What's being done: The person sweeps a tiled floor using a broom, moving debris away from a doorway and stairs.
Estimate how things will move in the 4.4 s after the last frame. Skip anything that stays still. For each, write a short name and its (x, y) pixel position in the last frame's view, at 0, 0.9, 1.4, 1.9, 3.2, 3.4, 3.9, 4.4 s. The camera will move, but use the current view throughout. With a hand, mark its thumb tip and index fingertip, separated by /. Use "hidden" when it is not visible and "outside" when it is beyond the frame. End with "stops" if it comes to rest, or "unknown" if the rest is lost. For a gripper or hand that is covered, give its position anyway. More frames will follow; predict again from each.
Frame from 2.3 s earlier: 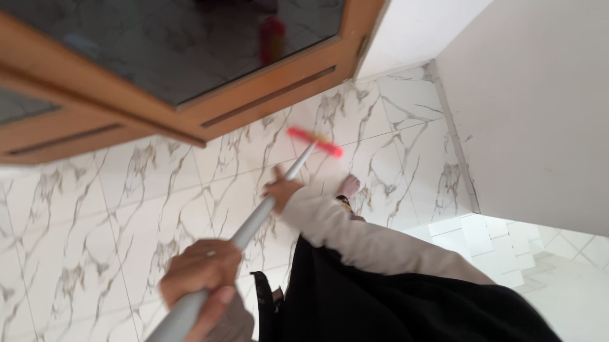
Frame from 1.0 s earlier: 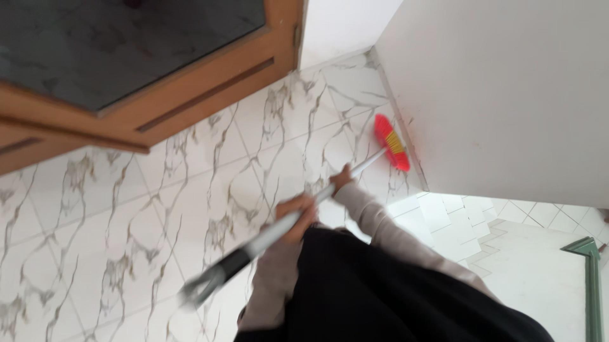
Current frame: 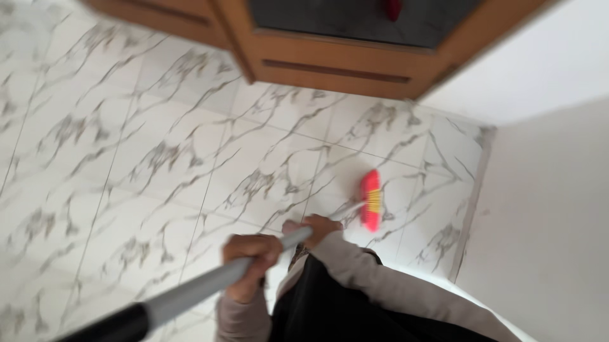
red broom with grey handle: (293, 238) (191, 277) (191, 242) (251, 252) (276, 298) (264, 312) (216, 315) (179, 208)
left hand: (270, 257)/(268, 257) (152, 292)/(156, 310) (161, 278)/(160, 289) (231, 281)/(238, 282) outside outside outside (143, 241)/(154, 240)
right hand: (299, 231)/(302, 228) (204, 269)/(210, 268) (217, 230)/(216, 226) (265, 246)/(264, 236) (277, 276)/(279, 265) (270, 289)/(269, 283) (222, 290)/(226, 278) (200, 196)/(199, 191)

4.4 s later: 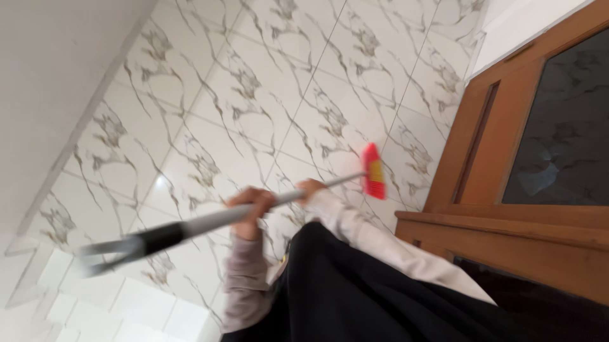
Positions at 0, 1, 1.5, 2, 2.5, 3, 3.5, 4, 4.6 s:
red broom with grey handle: (287, 198) (293, 175) (247, 125) (213, 129) (275, 62) (259, 81) (269, 34) (193, 36) (186, 61)
left hand: (264, 197)/(264, 207) (279, 161)/(276, 177) (194, 101)/(198, 100) (196, 106)/(201, 111) (253, 25)/(256, 26) (253, 21)/(262, 26) outside outside (190, 5)/(186, 18)
right hand: (295, 197)/(299, 196) (293, 174)/(304, 181) (248, 137)/(259, 143) (210, 146)/(225, 151) (292, 89)/(288, 90) (265, 118)/(263, 115) (282, 75)/(277, 75) (214, 89)/(210, 85) (202, 101)/(199, 95)

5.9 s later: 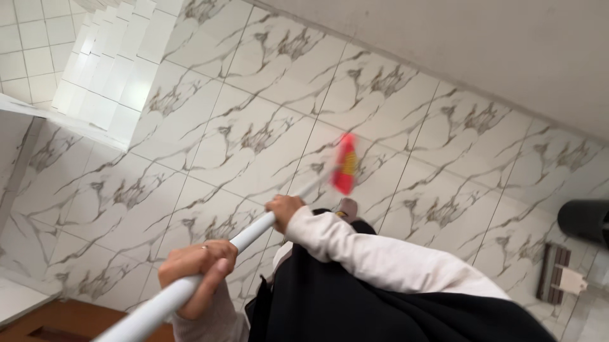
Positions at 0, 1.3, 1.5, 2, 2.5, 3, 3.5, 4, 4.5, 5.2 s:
red broom with grey handle: (257, 228) (293, 187) (312, 182) (338, 138) (281, 79) (307, 93) (236, 53) (286, 32) outside outside
left hand: (220, 258)/(205, 275) (298, 212)/(290, 232) (300, 227)/(292, 230) (322, 104)/(311, 124) (237, 32)/(224, 59) (288, 51)/(276, 71) outside/(168, 14) outside/(249, 3) outside outside
right hand: (274, 215)/(270, 212) (291, 182)/(290, 179) (312, 184)/(313, 177) (344, 152)/(342, 149) (299, 100)/(297, 98) (309, 114)/(320, 113) (264, 83)/(262, 80) (306, 61)/(303, 60) (227, 13)/(239, 14) (197, 4)/(212, 6)

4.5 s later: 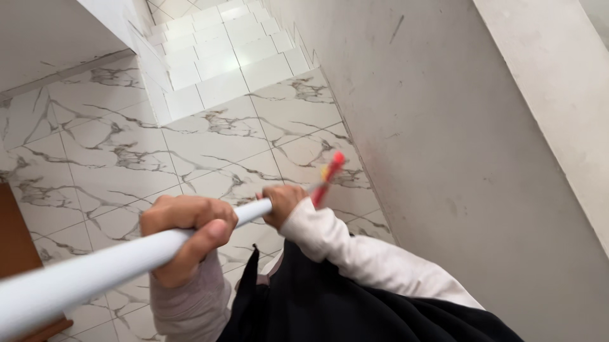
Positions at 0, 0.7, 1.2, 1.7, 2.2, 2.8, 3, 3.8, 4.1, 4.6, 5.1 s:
red broom with grey handle: (253, 210) (258, 183) (283, 171) (223, 73) (231, 79) (211, 51) (238, 80) (180, 69) (203, 163) (246, 258) (271, 265)
left hand: (218, 216)/(211, 226) (264, 197)/(242, 207) (262, 134)/(244, 146) (216, 52)/(199, 49) (208, 46)/(196, 52) outside/(143, 13) (195, 31)/(177, 44) (90, 16)/(112, 37) (145, 171)/(163, 184) (221, 276)/(254, 269) (308, 311)/(314, 305)
right hand: (259, 198)/(269, 203) (250, 169)/(260, 175) (289, 186)/(287, 186) (222, 94)/(233, 97) (231, 103)/(239, 106) (228, 79)/(232, 80) (253, 105)/(256, 105) (207, 108)/(203, 102) (220, 184)/(222, 179) (252, 265)/(250, 262) (270, 275)/(268, 268)

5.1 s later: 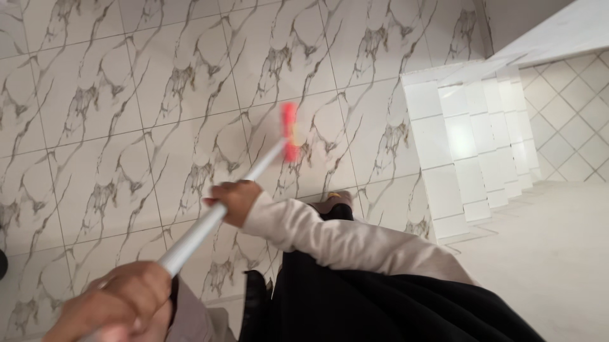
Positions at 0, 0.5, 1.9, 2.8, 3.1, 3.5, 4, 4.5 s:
red broom with grey handle: (207, 223) (248, 190) (223, 218) (183, 214) (142, 257) (124, 243) (59, 255) (62, 192)
left hand: (115, 314)/(123, 316) (200, 194)/(200, 203) (188, 210)/(191, 236) (139, 221)/(137, 241) (84, 302)/(76, 332) (65, 273)/(57, 294) outside outside
right hand: (210, 201)/(218, 199) (259, 190)/(256, 187) (231, 218)/(233, 211) (200, 213)/(197, 209) (180, 240)/(169, 237) (155, 231)/(154, 224) (108, 241)/(100, 231) (127, 189)/(125, 188)

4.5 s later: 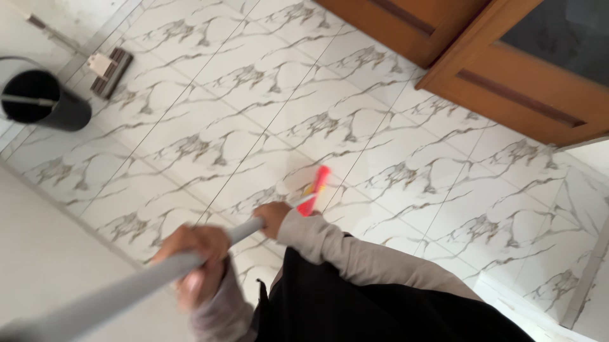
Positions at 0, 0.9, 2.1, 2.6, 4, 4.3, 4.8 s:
red broom with grey handle: (245, 229) (254, 141) (248, 45) outside outside outside outside
left hand: (199, 267)/(201, 259) (224, 99)/(209, 125) outside outside outside outside outside
right hand: (259, 227)/(258, 223) (267, 159)/(270, 159) (254, 73)/(258, 78) (240, 19)/(244, 21) outside outside outside

